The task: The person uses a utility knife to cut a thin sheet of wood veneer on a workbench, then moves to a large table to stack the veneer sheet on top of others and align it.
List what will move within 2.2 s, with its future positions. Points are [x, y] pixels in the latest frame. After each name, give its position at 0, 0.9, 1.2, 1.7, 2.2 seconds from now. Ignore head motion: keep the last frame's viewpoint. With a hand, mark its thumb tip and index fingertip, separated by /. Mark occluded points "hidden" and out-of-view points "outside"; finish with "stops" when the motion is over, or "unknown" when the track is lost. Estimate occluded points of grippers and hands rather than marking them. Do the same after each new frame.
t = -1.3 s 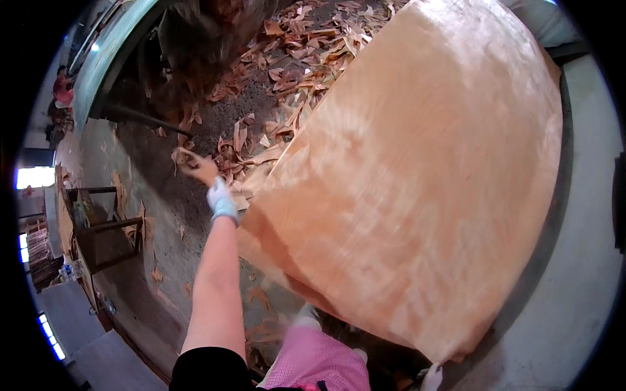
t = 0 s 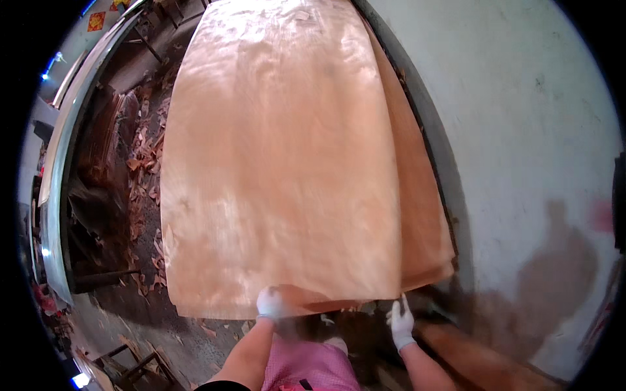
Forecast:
large thin wood veneer sheet: [282, 142] [268, 173] [263, 154] [258, 156] [255, 181]
left hand: [283, 292]/[279, 291] [220, 310]/[235, 298] [199, 293]/[208, 288] [204, 294]/[214, 287] [215, 294]/[222, 292]
right hand: [396, 303]/[403, 295] [435, 290]/[431, 296] [427, 284]/[424, 287] [423, 274]/[421, 281] [431, 267]/[429, 272]

